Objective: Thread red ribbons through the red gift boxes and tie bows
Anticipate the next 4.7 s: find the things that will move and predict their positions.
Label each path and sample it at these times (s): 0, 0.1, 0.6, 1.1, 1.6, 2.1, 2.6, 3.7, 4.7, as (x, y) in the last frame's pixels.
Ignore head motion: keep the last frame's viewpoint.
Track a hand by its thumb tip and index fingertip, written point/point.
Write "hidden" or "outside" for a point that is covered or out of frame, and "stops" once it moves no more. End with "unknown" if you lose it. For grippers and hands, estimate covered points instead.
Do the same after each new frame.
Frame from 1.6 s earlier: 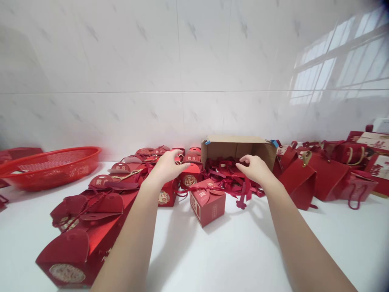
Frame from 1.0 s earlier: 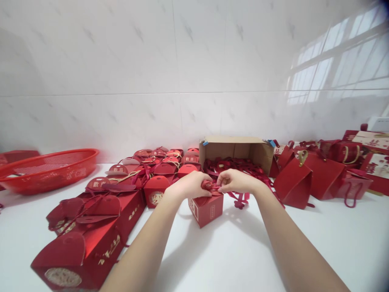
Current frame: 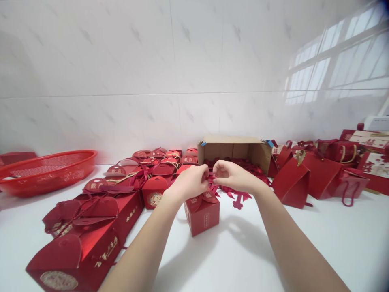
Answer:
small red gift box with white label: (202, 213) (202, 213) (202, 213) (202, 213) (201, 217) (212, 230) (214, 239) (215, 237) (210, 226)
red satin ribbon: (211, 178) (211, 178) (207, 180) (204, 184) (203, 194) (206, 205) (212, 201) (209, 209) (206, 202)
left hand: (205, 182)/(207, 181) (205, 180)/(207, 178) (201, 177)/(205, 166) (199, 178)/(197, 166) (194, 195)/(195, 198) (192, 204)/(191, 205) (217, 181)/(218, 185) (209, 205)/(205, 203) (202, 204)/(202, 201)
right hand: (216, 182)/(214, 175) (213, 182)/(212, 172) (209, 179)/(210, 181) (202, 188)/(203, 192) (203, 191)/(199, 194) (215, 198)/(209, 200) (208, 205)/(209, 218) (211, 201)/(210, 207) (207, 206)/(209, 196)

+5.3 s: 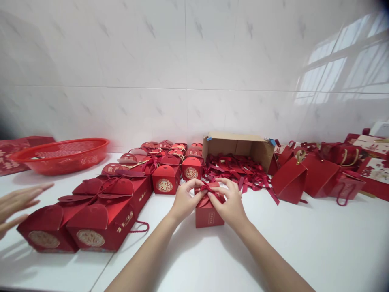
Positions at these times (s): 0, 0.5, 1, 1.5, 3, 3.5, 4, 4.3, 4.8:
small red gift box with white label: (209, 209) (206, 213) (204, 214) (209, 223) (206, 224) (206, 224) (207, 226) stops
red satin ribbon: (207, 188) (206, 192) (205, 195) (206, 200) (202, 200) (197, 207) (199, 209) stops
left hand: (206, 189)/(205, 189) (205, 188)/(202, 183) (202, 194)/(205, 193) (204, 197)/(207, 197) (203, 195)/(207, 194) (202, 191)/(207, 190) (207, 199)/(199, 200) (207, 198)/(201, 211) (205, 200)/(202, 206)
right hand: (211, 192)/(208, 190) (205, 194)/(203, 196) (209, 191)/(206, 202) (214, 198)/(208, 194) (219, 206)/(204, 197) (213, 212)/(197, 209) (216, 210)/(199, 210) (217, 210)/(200, 212) (217, 211)/(200, 213)

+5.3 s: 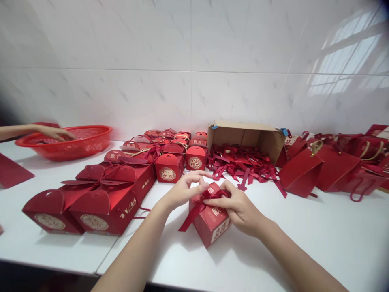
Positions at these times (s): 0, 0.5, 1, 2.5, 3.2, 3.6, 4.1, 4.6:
red satin ribbon: (203, 200) (203, 200) (205, 199) (218, 196) stops
left hand: (210, 186)/(203, 196) (211, 184)/(205, 195) (217, 191)/(214, 193) (219, 193)/(209, 195) (220, 200)/(208, 196) (221, 199)/(210, 195) (219, 191)/(209, 194) (221, 200)/(207, 195)
right hand: (224, 202)/(204, 202) (223, 202)/(204, 201) (224, 202)/(204, 202) (226, 190)/(225, 185) (226, 188)/(232, 186) (229, 186)/(239, 186) (229, 185)/(233, 185) (228, 187)/(235, 182)

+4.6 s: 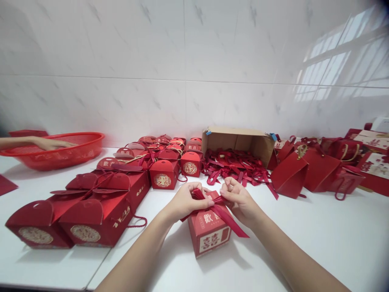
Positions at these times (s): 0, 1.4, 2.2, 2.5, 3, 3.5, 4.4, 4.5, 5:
small red gift box with white label: (209, 228) (209, 230) (208, 231) (206, 232) (253, 223) (371, 202) (386, 190) stops
red satin ribbon: (215, 202) (203, 208) (205, 211) (205, 211) (256, 191) (351, 181) (374, 181) stops
left hand: (215, 204)/(202, 201) (202, 181)/(201, 193) (195, 174)/(204, 184) (194, 176)/(198, 188) (190, 178)/(196, 187) (194, 181)/(195, 188) (205, 187)/(200, 194) (205, 187)/(200, 193) (206, 190)/(202, 192)
right hand: (222, 192)/(229, 187) (209, 208)/(209, 212) (235, 204)/(219, 180) (238, 251)/(207, 197) (258, 211)/(255, 189) (313, 187)/(360, 202) (298, 182)/(290, 171) (300, 182)/(301, 170) (288, 181)/(291, 182)

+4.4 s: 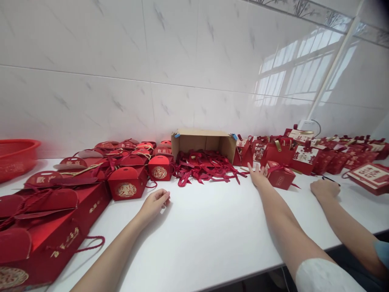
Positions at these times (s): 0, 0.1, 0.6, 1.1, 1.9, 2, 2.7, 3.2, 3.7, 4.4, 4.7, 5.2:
red satin ribbon: (241, 174) (241, 174) (245, 176) (199, 194) (208, 188) (208, 188) (201, 202) (196, 184) (200, 186) (196, 185) (203, 181) (205, 177)
left hand: (173, 192)/(169, 200) (173, 192)/(169, 199) (175, 195)/(171, 198) (175, 195)/(171, 199) (185, 210)/(186, 205) (183, 203)/(181, 194) (189, 207)/(196, 202) (177, 193)/(174, 198) (165, 186)/(165, 192) (180, 203)/(184, 204) (178, 203)/(182, 204) (162, 190)/(163, 190)
right hand: (255, 175)/(250, 167) (256, 175)/(257, 166) (248, 176)/(251, 176) (204, 196)/(196, 188) (211, 181)/(215, 179) (211, 181)/(213, 182) (197, 195)/(203, 206) (218, 172)/(219, 182) (233, 164)/(231, 174) (206, 179)/(197, 180) (231, 167)/(223, 167) (254, 167)/(246, 167)

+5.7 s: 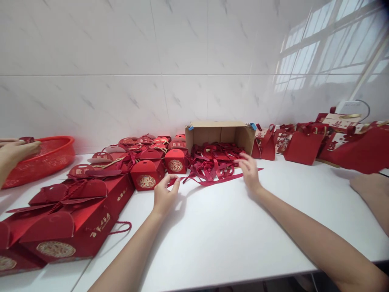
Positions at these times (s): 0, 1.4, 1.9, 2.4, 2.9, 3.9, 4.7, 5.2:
red satin ribbon: (219, 181) (212, 174) (214, 170) (216, 169) (219, 173) (223, 182) stops
red gift box with gold emblem and cord: (148, 174) (148, 174) (148, 174) (148, 174) (148, 174) (148, 174) (150, 173) (184, 178)
left hand: (179, 179)/(179, 180) (190, 186)/(192, 186) (186, 183)/(188, 182) (179, 181)/(179, 181) (170, 180)/(171, 181) (176, 182)/(179, 181) (161, 175)/(150, 169) (181, 190)/(172, 166)
right hand: (240, 164)/(236, 165) (219, 172)/(212, 166) (238, 160)/(231, 157) (254, 156)/(248, 155) (275, 160)/(269, 158) (179, 183)/(173, 177) (189, 164)/(191, 170) (199, 164)/(206, 172)

